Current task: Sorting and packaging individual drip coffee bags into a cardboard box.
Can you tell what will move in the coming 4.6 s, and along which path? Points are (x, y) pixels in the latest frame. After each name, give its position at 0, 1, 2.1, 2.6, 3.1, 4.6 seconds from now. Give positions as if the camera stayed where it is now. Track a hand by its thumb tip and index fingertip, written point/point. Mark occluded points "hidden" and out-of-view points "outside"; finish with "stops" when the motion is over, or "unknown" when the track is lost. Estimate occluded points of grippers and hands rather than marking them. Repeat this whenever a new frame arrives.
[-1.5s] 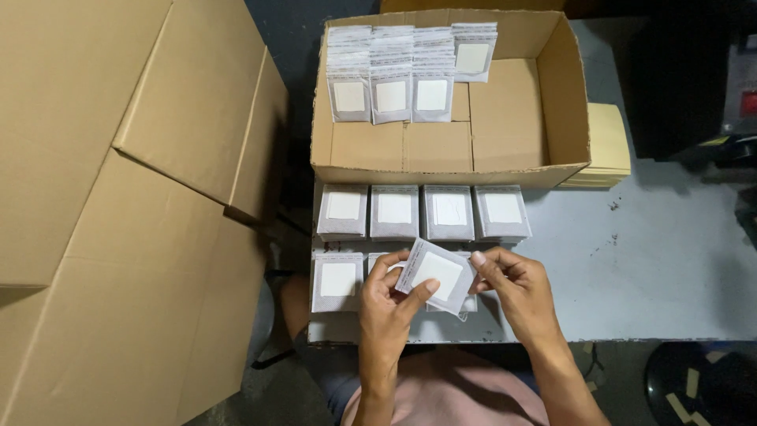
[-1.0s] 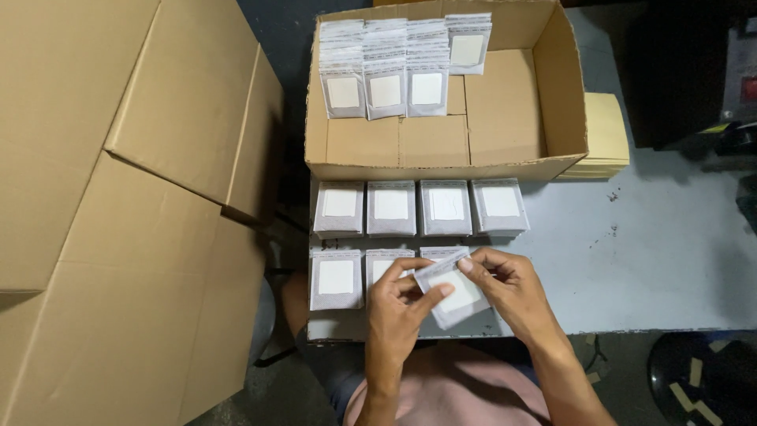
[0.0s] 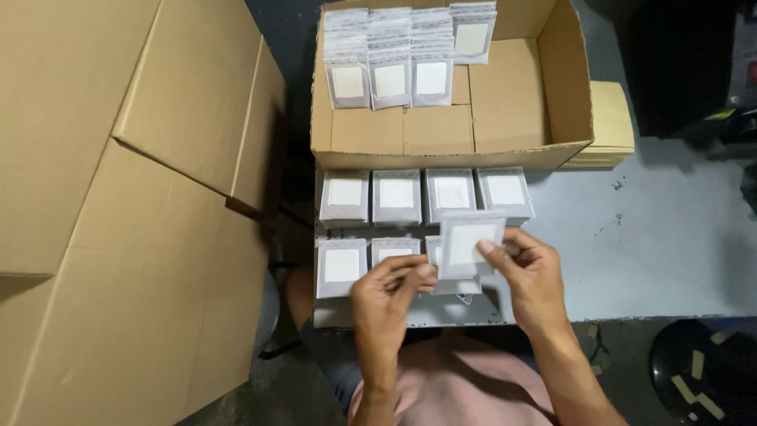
white drip coffee bag: (471, 244) (475, 249) (508, 262) (507, 262) (508, 262) (507, 276)
left hand: (430, 269)/(429, 259) (437, 284)/(428, 263) (469, 284)/(467, 258) (473, 283)/(469, 258) (450, 279)/(448, 255) (379, 139)/(382, 127)
right hand: (484, 244)/(479, 240) (488, 261)/(492, 239) (513, 272)/(534, 247) (503, 292)/(518, 248) (511, 277)/(518, 252) (420, 84)/(460, 72)

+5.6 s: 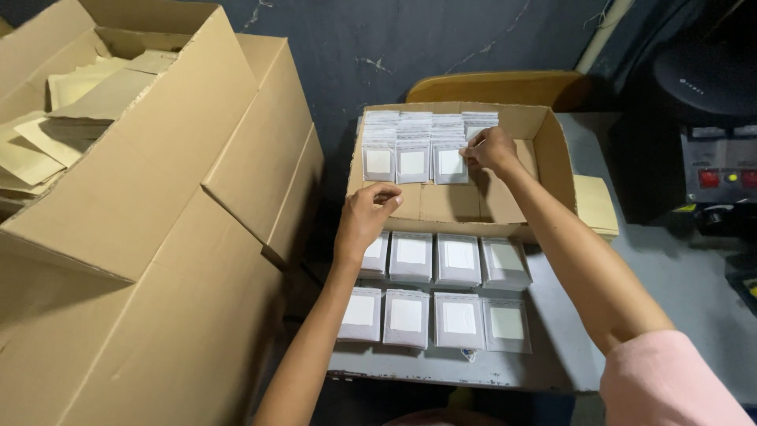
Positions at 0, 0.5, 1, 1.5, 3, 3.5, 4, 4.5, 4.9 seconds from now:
white drip coffee bag: (477, 133) (477, 133) (477, 133) (479, 137) (470, 261) (465, 301) (457, 317) (474, 314) (478, 335)
white drip coffee bag: (450, 163) (446, 164) (445, 162) (455, 178) stops
left hand: (401, 199)/(402, 192) (400, 199)/(401, 193) (401, 198)/(402, 192) (400, 200)/(401, 192) (473, 267)/(465, 267) (443, 286)/(447, 290) (441, 296)/(441, 311) (468, 310)/(455, 291) (466, 317)/(458, 306)
right hand: (466, 153)/(470, 148) (463, 149)/(467, 150) (462, 148)/(467, 149) (501, 130)/(500, 113) (471, 252)/(466, 230) (478, 289)/(473, 271) (491, 297)/(488, 312) (485, 309)/(483, 304) (483, 313)/(484, 319)

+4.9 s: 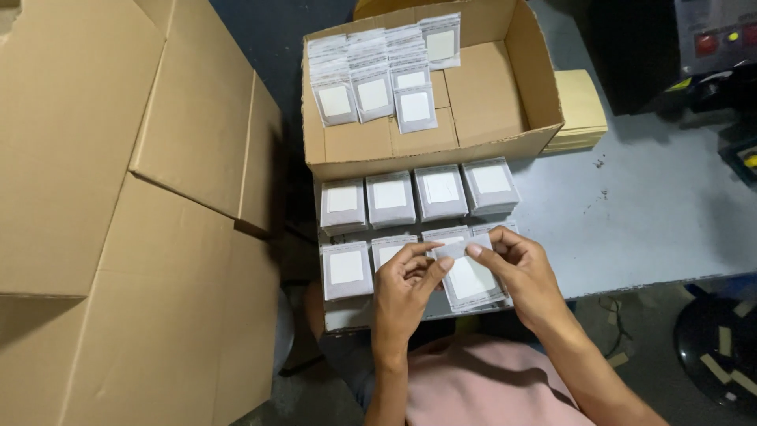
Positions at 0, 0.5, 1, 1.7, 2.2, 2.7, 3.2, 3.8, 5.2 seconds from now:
white drip coffee bag: (468, 273) (445, 252) (444, 239) (462, 238) (458, 274) (466, 259) (463, 243) (460, 275) (503, 241)
left hand: (451, 259)/(442, 247) (443, 253)/(434, 249) (453, 253)/(432, 237) (454, 256)/(424, 229) (447, 255)/(445, 260) (457, 270)/(445, 260) (442, 262)/(438, 257) (448, 265)/(425, 231) (461, 272)/(451, 247)
right hand: (470, 251)/(472, 256) (468, 247)/(471, 232) (462, 250)/(467, 222) (476, 250)/(484, 223) (464, 258)/(464, 257) (475, 249)/(478, 245) (460, 269)/(468, 243) (461, 263)/(467, 213) (516, 242)/(513, 233)

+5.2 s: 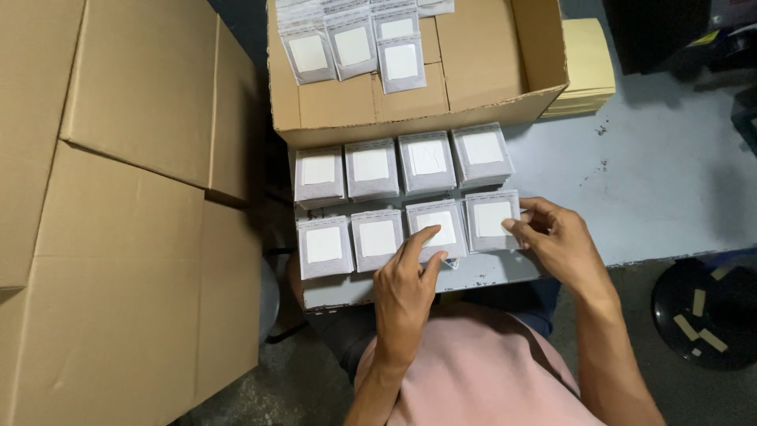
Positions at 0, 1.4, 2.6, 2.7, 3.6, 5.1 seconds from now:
white drip coffee bag: (492, 220) (487, 221) (487, 221) (487, 220) (489, 222) (482, 239)
left hand: (445, 256)/(435, 229) (442, 254)/(434, 227) (442, 255)/(434, 229) (442, 255)/(434, 229) (435, 259)/(425, 226) (307, 106)/(310, 93)
right hand: (507, 222)/(503, 210) (490, 232)/(489, 213) (498, 218)/(511, 198) (497, 217)/(510, 197) (497, 219)/(513, 196) (460, 3)/outside

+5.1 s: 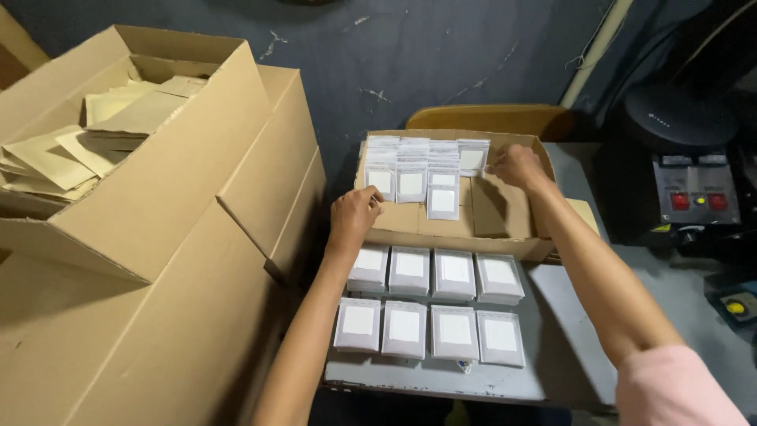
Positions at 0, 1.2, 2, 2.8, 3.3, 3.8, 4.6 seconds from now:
white drip coffee bag: (472, 159) (483, 167) (460, 296) (461, 295) (459, 298) (444, 293) (469, 304)
left hand: (377, 211)/(381, 204) (378, 203)/(382, 198) (448, 272)/(448, 281) (447, 303)/(445, 314) (451, 307)/(441, 298) (438, 301)/(428, 296) (460, 304)/(433, 272)
right hand: (490, 173)/(493, 159) (505, 164)/(518, 144) (471, 276)/(466, 277) (467, 288)/(496, 307) (463, 296)/(468, 295) (459, 306)/(456, 298) (484, 311)/(477, 312)

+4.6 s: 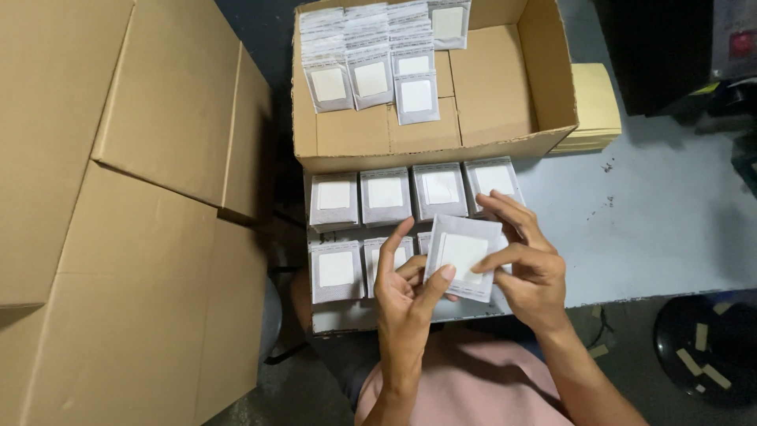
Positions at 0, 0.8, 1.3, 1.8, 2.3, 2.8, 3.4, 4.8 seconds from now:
white drip coffee bag: (462, 257) (444, 263) (450, 260) (450, 260) (464, 256) (464, 270) (488, 244) (501, 249)
left hand: (451, 268)/(412, 220) (438, 260)/(400, 223) (447, 269)/(402, 223) (450, 271)/(403, 224) (460, 274)/(425, 229) (456, 272)/(450, 276) (468, 288)/(459, 271) (459, 274)/(465, 248)
right hand: (482, 260)/(474, 269) (468, 268)/(471, 263) (482, 258)/(483, 263) (486, 260)/(479, 249) (478, 265)/(476, 259) (468, 276)/(474, 273) (495, 256)/(498, 245) (518, 254)/(524, 228)

